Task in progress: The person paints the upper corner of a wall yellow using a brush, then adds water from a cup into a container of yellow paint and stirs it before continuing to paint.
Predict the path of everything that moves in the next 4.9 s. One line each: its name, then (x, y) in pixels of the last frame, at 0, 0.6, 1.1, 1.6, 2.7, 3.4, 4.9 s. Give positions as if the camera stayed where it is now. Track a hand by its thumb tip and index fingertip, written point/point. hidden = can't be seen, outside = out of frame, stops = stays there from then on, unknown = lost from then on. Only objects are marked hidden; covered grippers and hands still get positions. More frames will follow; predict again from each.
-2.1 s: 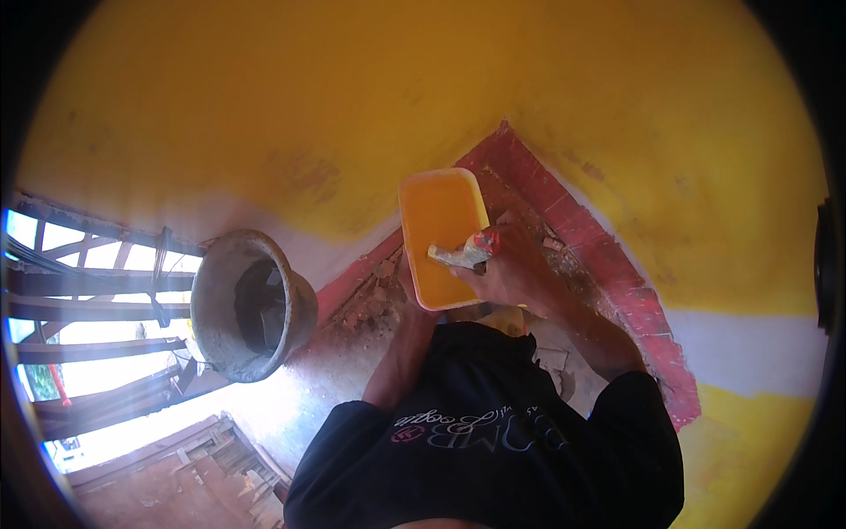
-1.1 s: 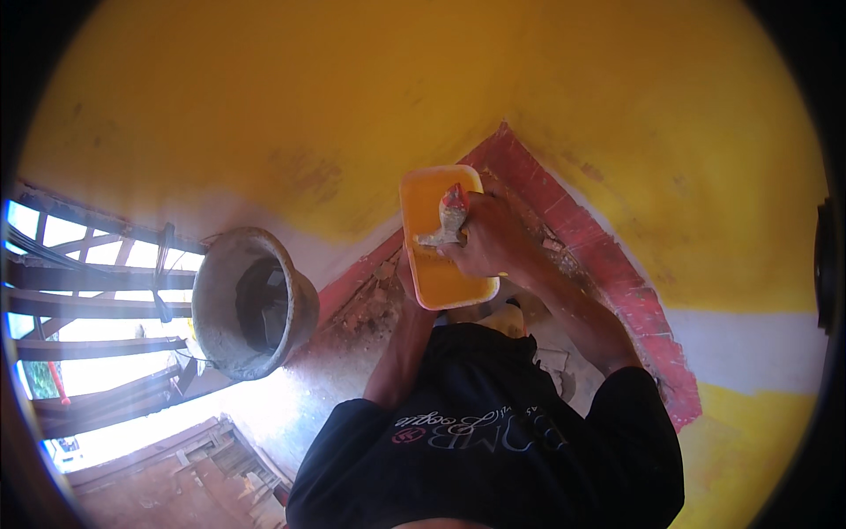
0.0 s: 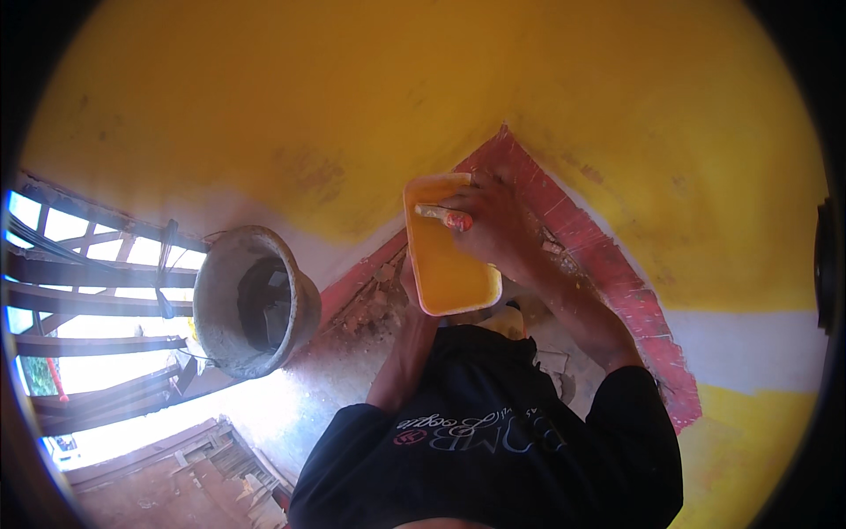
paintbrush with red-tipped handle: (443, 214) (470, 252) (461, 266) (447, 210) (466, 236) (460, 263) (453, 221)
right hand: (460, 219)/(439, 210) (462, 267)/(470, 256) (462, 280)/(458, 253) (446, 232)/(453, 219) (462, 249)/(465, 234) (461, 285)/(459, 262) (455, 231)/(463, 226)

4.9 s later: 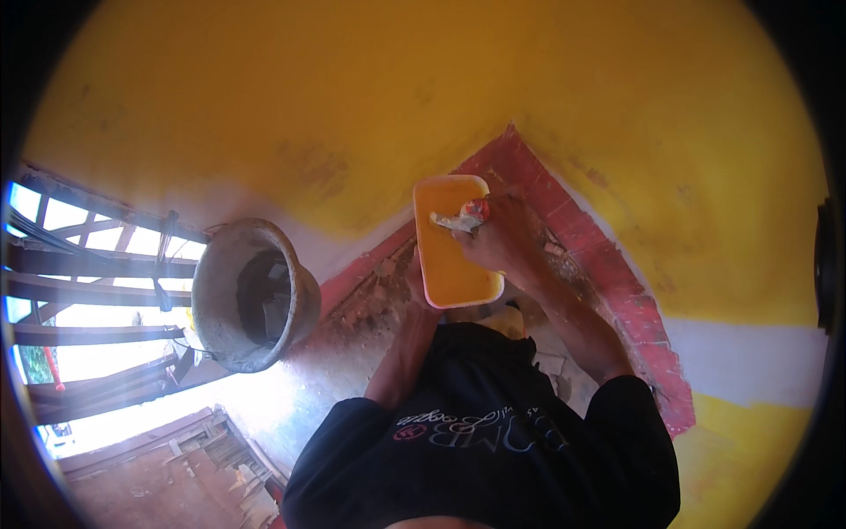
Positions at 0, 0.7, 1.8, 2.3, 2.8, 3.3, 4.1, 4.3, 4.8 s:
paintbrush with red-tipped handle: (461, 220) (471, 261) (453, 193) (456, 207) (463, 252) (462, 264) (456, 198) (461, 218) (465, 249)
left hand: (427, 247)/(447, 230) (416, 240)/(437, 221) (413, 246)/(439, 225) (419, 245)/(442, 225) (420, 241)/(443, 220) (414, 233)/(439, 215) (413, 244)/(438, 225) stops
right hand: (463, 229)/(471, 225) (466, 281)/(467, 262) (447, 215)/(456, 204) (457, 220)/(465, 209) (462, 266)/(465, 252) (462, 280)/(460, 259) (453, 211)/(464, 205) (460, 231)/(472, 229) (453, 261)/(464, 249)

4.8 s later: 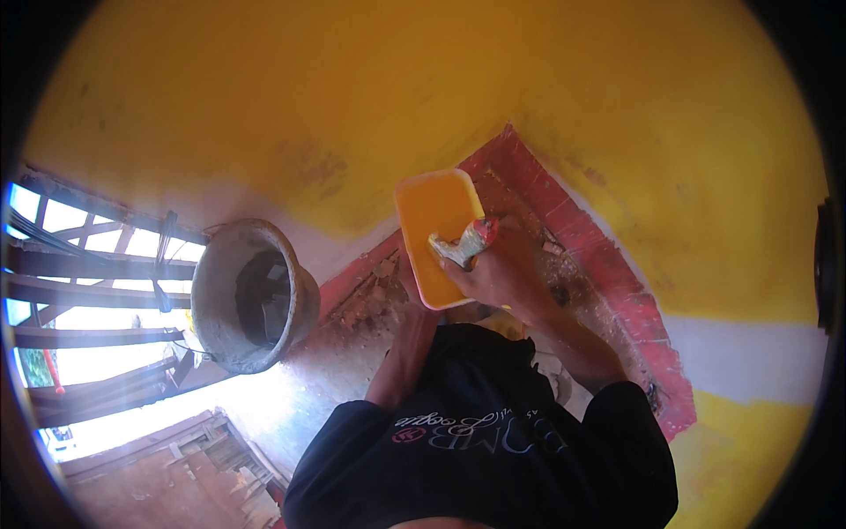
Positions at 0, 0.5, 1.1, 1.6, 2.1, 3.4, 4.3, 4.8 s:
rectangular plastic paint container: (442, 237) (455, 248) (446, 233) (451, 232) (452, 236) (455, 246) stops
paintbrush with red-tipped handle: (463, 249) (440, 195) (476, 238) (465, 252) (463, 240) (451, 230) (457, 266) (465, 226)
right hand: (450, 261)/(461, 249) (435, 205)/(448, 209) (465, 250)/(481, 242) (464, 278)/(457, 245) (461, 268)/(456, 231) (460, 238)/(447, 228) (456, 272)/(443, 250) (456, 237)/(457, 218)

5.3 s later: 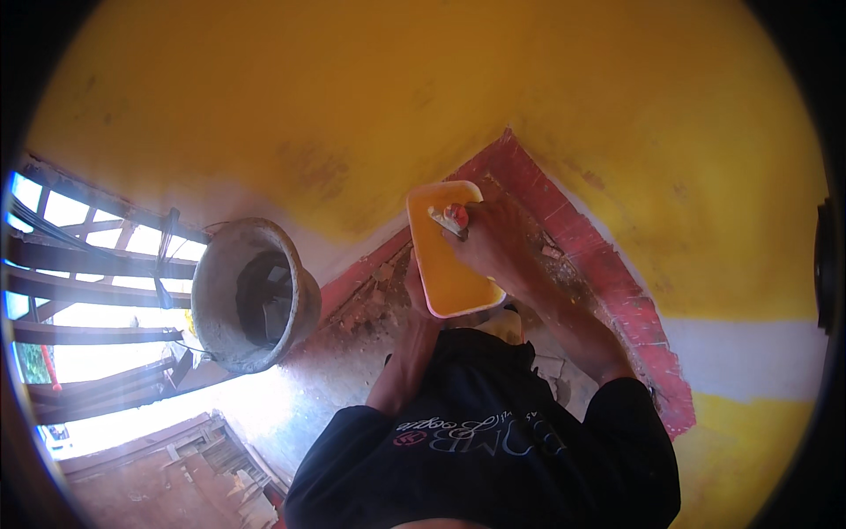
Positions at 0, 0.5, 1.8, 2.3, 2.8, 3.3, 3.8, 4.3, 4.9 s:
rectangular plastic paint container: (455, 250) (453, 249) (455, 224) (465, 222) (467, 228) (470, 235) (481, 234) (487, 231) (475, 222)
paintbrush with red-tipped handle: (449, 220) (461, 246) (493, 229) (551, 180) (625, 138) (512, 213) (506, 179) (493, 166) (513, 188)
left hand: (419, 249)/(439, 234) (418, 246)/(440, 227) (418, 222)/(446, 199) (428, 214)/(455, 192) (433, 216)/(458, 201) (436, 233)/(463, 213) (442, 233)/(471, 214) (446, 231)/(479, 214) (441, 223)/(468, 205)
right hand: (451, 229)/(459, 222) (449, 262)/(455, 247) (471, 239)/(480, 222) (513, 183)/(519, 161) (584, 163)/(594, 124) (494, 218)/(499, 203) (502, 196)/(513, 192) (506, 186)/(517, 184) (503, 203)/(520, 204)

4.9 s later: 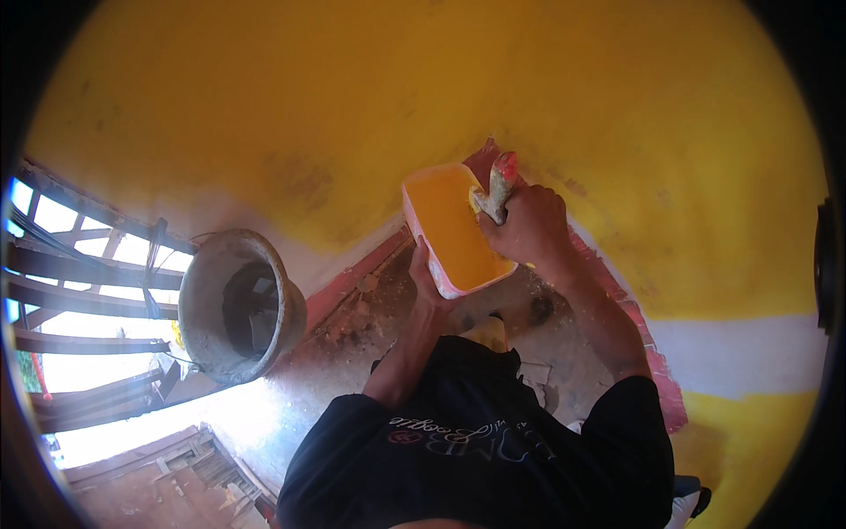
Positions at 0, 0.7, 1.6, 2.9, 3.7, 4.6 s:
rectangular plastic paint container: (457, 231) (459, 222) (467, 210) (520, 150) stops
paintbrush with red-tipped handle: (494, 197) (481, 188) (519, 186) (572, 127) (562, 147) (563, 144)
left hand: (424, 233)/(450, 214) (420, 227)/(449, 209) (426, 213)/(456, 187) (505, 156)/(498, 138) (488, 160)/(501, 143) (496, 154)/(500, 141)
right hand: (485, 212)/(502, 212) (487, 205)/(504, 205) (503, 198)/(518, 192) (560, 135)/(561, 124) (556, 145)/(551, 134) (554, 142)/(551, 134)

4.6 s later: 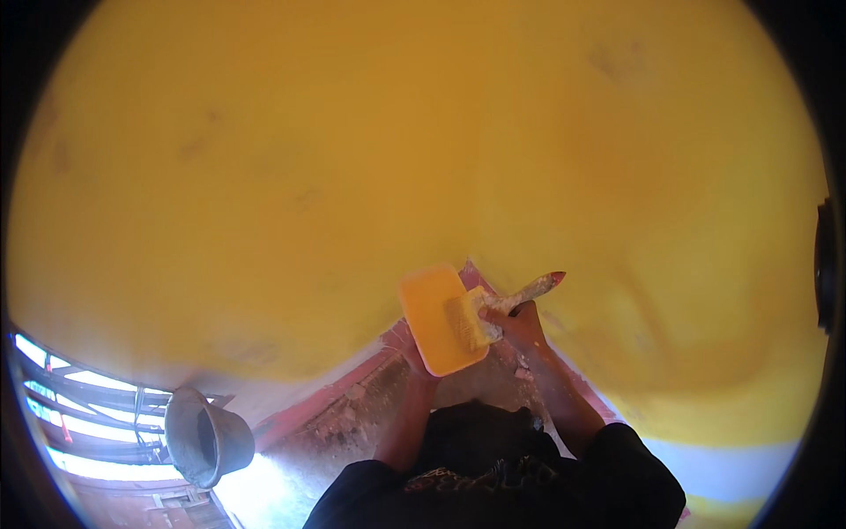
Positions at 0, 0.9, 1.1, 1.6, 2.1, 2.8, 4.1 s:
rectangular plastic paint container: (443, 320) (450, 317) (455, 314) (456, 312) (474, 296) (463, 287) (433, 355)
paintbrush with red-tipped handle: (497, 307) (509, 302) (515, 297) (520, 287) (504, 270) (531, 232) (489, 165)
left hand: (416, 327)/(427, 307) (419, 322)/(440, 302) (427, 324)/(444, 300) (422, 318)/(447, 296) (442, 298)/(470, 285) (434, 298)/(455, 277) (399, 357)/(421, 346)
right hand: (480, 311)/(487, 293) (495, 307)/(496, 307) (503, 298)/(502, 298) (501, 293)/(507, 295) (499, 280)/(512, 280) (520, 233)/(524, 242) (503, 170)/(500, 166)

